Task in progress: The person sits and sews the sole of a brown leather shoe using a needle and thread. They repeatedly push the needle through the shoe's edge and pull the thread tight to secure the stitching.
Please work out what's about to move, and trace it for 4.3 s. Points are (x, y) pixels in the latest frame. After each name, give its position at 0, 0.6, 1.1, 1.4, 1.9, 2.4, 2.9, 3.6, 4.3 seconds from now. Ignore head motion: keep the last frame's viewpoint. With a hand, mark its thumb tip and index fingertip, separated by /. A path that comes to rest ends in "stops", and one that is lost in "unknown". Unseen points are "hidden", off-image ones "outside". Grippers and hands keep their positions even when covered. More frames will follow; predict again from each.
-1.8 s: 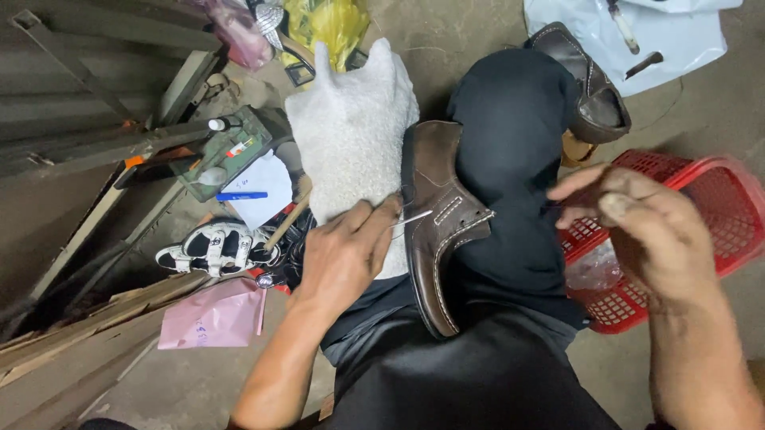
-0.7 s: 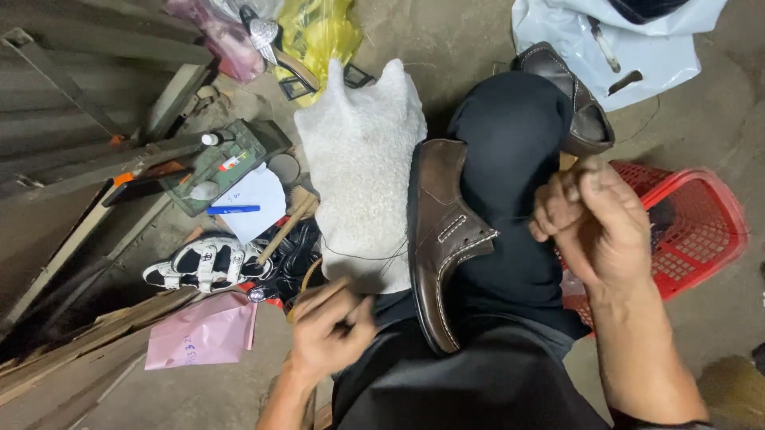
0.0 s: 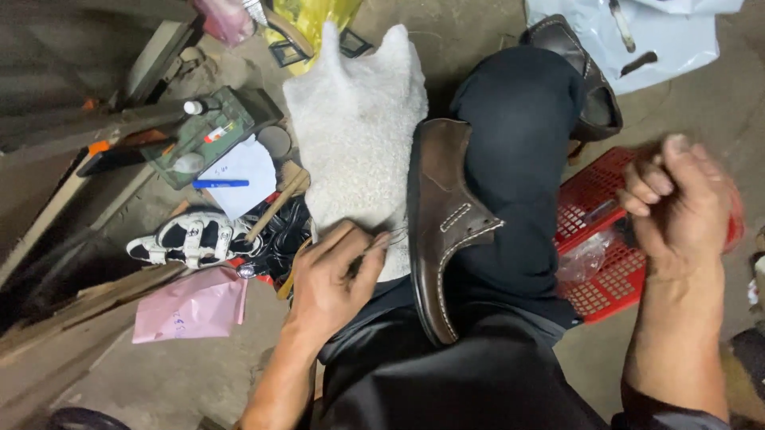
brown leather shoe with black sole: (442, 227) (442, 227) (442, 227) (442, 227) (442, 227) (442, 227) (442, 227) (442, 227) (452, 241)
stitching awl needle: (366, 254) (376, 257) (396, 253) (404, 235) (343, 261) (363, 256) (381, 252) (378, 268) (406, 342)
thin dark thread: (396, 235) (398, 230) (400, 218) (396, 199) (384, 232) (392, 213) (400, 231) (355, 229) (358, 230)
left hand: (382, 239)/(365, 265) (395, 242)/(391, 244) (408, 242)/(404, 235) (410, 228)/(415, 212) (338, 277)/(332, 296) (135, 266)/(128, 264) (381, 256)/(399, 237) (387, 253)/(410, 234) (418, 314)/(442, 301)
right hand: (666, 141)/(677, 180) (731, 158)/(711, 185) (738, 202)/(720, 226) (676, 184)/(685, 172) (519, 228)/(508, 203) (613, 217)/(589, 231) (605, 151)/(595, 174) (600, 153)/(588, 174) (486, 249)/(467, 228)

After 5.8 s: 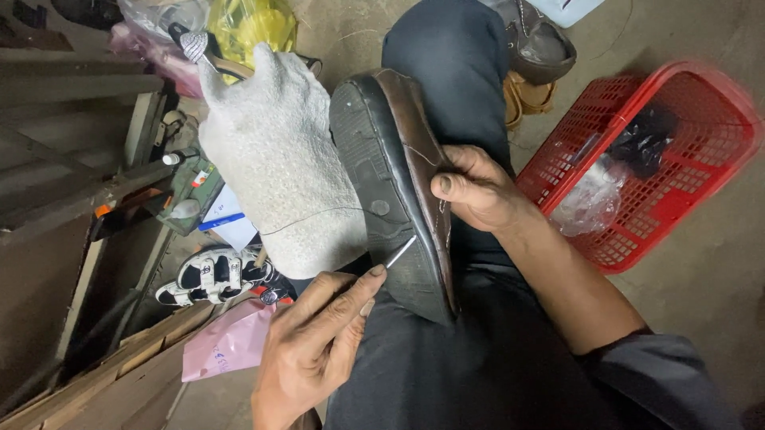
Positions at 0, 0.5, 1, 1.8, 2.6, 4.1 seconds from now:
brown leather shoe with black sole: (400, 193) (369, 198) (367, 173) (361, 190) (354, 201) (357, 197)
stitching awl needle: (390, 262) (333, 239) hidden hidden hidden hidden
thin dark thread: (323, 211) (323, 211) (323, 211) (323, 211) (304, 220) (308, 219)
left hand: (363, 306)/(377, 273) (303, 278)/(317, 283) (313, 270)/(341, 222) (307, 252)/(327, 216) (306, 253)/(313, 222) (310, 256)/(315, 223)
right hand: (437, 185)/(411, 172) (365, 235)/(362, 211) (362, 215)/(358, 199) (364, 213)/(370, 209) (426, 181)/(421, 169) (374, 162)/(396, 177)

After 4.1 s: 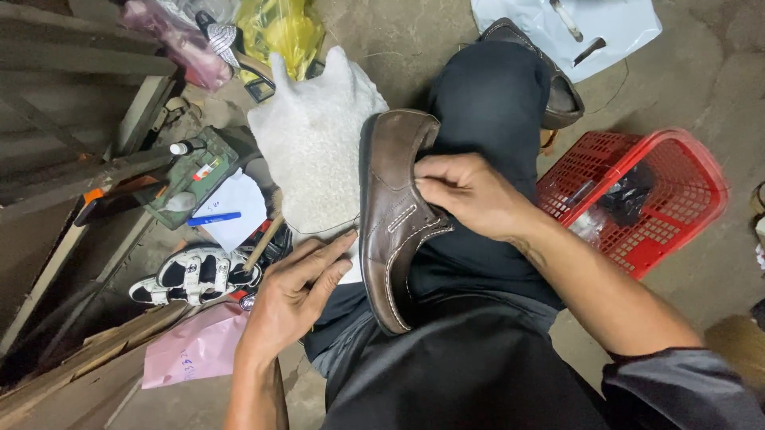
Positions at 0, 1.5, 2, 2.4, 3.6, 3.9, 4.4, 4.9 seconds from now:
brown leather shoe with black sole: (396, 215) (404, 211) (404, 218) (408, 212) (414, 215) (414, 215) (404, 220) (409, 221)
stitching awl needle: hidden hidden hidden hidden (317, 276) (303, 270) (363, 202) (327, 315)
thin dark thread: (329, 229) (334, 226) (336, 226) (321, 230) (354, 239) (358, 227) (365, 216) (338, 234)
left hand: (345, 269)/(354, 237) (351, 250)/(369, 246) (351, 258)/(366, 248) (361, 249)/(369, 242) (343, 279)/(314, 292) (329, 260)/(329, 266) (349, 204)/(358, 176) (349, 285)/(335, 316)
right hand: (416, 183)/(438, 201) (404, 216)/(394, 220) (416, 230)/(400, 215) (455, 204)/(428, 184) (524, 163)/(508, 139) (507, 165)/(513, 133) (394, 201)/(420, 124) (405, 203)/(403, 138)

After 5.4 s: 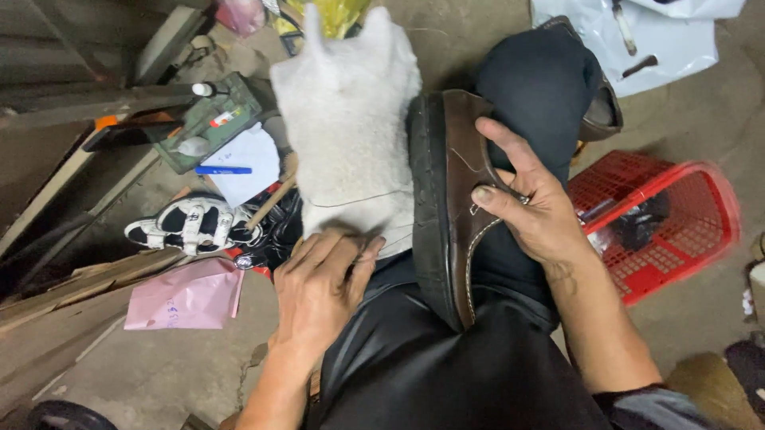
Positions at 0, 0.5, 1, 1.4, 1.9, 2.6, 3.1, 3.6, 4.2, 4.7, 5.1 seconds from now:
brown leather shoe with black sole: (449, 208) (457, 215) (453, 212) (451, 201) (451, 201) (451, 201) (451, 201) (451, 201) (448, 217) (451, 221) (475, 223)
stitching awl needle: (355, 266) (427, 248) (229, 274) (285, 260) (358, 241) hidden hidden hidden (339, 270) (420, 272) (456, 305)
thin dark thread: (362, 199) (359, 204) (369, 209) (398, 208) (403, 200) (366, 223) (333, 202) (329, 199) (373, 202) stops
left hand: (379, 240)/(357, 263) (435, 221)/(449, 206) (215, 274)/(210, 290) (119, 258)/(130, 280) (386, 228)/(387, 204) (380, 242)/(397, 226) (393, 211)/(399, 245) (375, 209)/(391, 241) (352, 286)/(352, 249) (401, 304)/(412, 271) (417, 327)/(447, 304)
right hand: (476, 193)/(482, 123) (484, 197)/(492, 127) (476, 200)/(493, 121) (540, 210)/(539, 208) (571, 149)/(557, 177) (738, 123)/(707, 146) (708, 130)/(693, 155) (659, 130)/(651, 153) (481, 200)/(481, 156) (477, 212)/(467, 193) (513, 229)/(500, 210)

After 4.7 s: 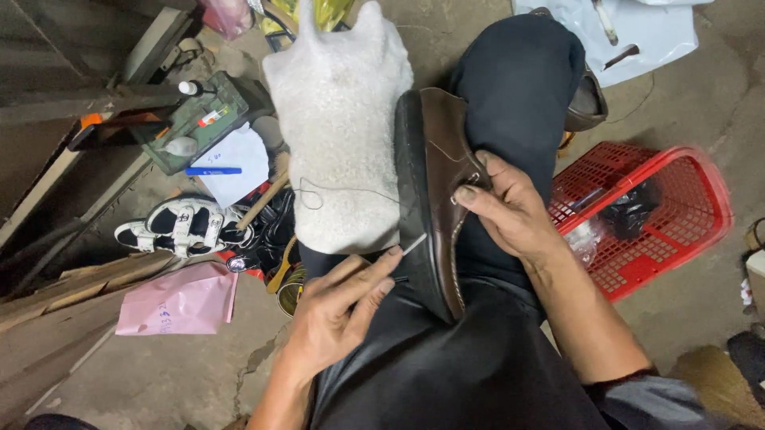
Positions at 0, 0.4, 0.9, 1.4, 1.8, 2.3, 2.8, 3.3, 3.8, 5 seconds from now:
brown leather shoe with black sole: (434, 201) (457, 202) (465, 204) (470, 205) (443, 184) (435, 203) (462, 174) (449, 172) (449, 179) (427, 187)
stitching awl needle: (404, 252) (439, 280) (467, 264) (483, 270) (422, 239) (406, 250) (428, 261) (440, 287) (450, 291) (387, 220)
left hand: (386, 285)/(395, 250) (400, 304)/(428, 278) (424, 299)/(456, 268) (431, 305)/(477, 274) (385, 276)/(410, 245) (364, 294)/(394, 255) (378, 296)/(414, 265) (396, 324)/(427, 291) (392, 330)/(435, 298) (342, 260)/(379, 221)
right hand: (460, 191)/(450, 172) (497, 207)/(485, 190) (510, 205)/(490, 189) (520, 206)/(499, 191) (460, 183)/(454, 157) (438, 202)/(425, 163) (497, 194)/(476, 166) (497, 207)/(474, 180) (490, 226)/(474, 201) (412, 226)/(411, 203)

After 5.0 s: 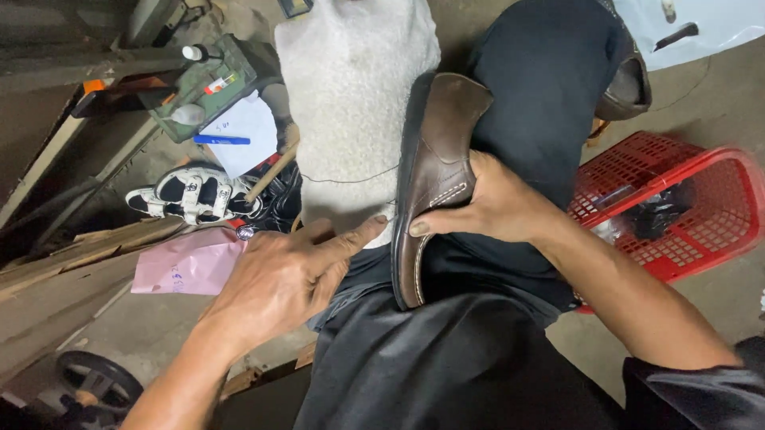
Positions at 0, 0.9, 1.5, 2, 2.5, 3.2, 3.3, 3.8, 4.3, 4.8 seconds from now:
brown leather shoe with black sole: (435, 185) (435, 169) (414, 196) (414, 196) (414, 196) (415, 188) (410, 184) (420, 194) (418, 186) (418, 182)
thin dark thread: (351, 180) (351, 180) (351, 180) (337, 191) (341, 184) (336, 181) (333, 178) (343, 176) (341, 172) (341, 171)
left hand: (338, 258)/(379, 221) (352, 237)/(396, 210) (337, 262)/(366, 232) (337, 254)/(362, 225) (346, 240)/(371, 206) (347, 243)/(372, 216) (349, 243)/(372, 215) (348, 238)/(381, 217) (344, 234)/(382, 212) (360, 221)/(386, 213)
right hand: (415, 228)/(415, 204) (415, 211)/(414, 194) outside (485, 204)/(485, 189) (519, 122)/(500, 116) (453, 185)/(464, 214) (439, 180)/(423, 196) (431, 222)/(417, 214) (427, 211)/(429, 215) (429, 202)/(427, 201)

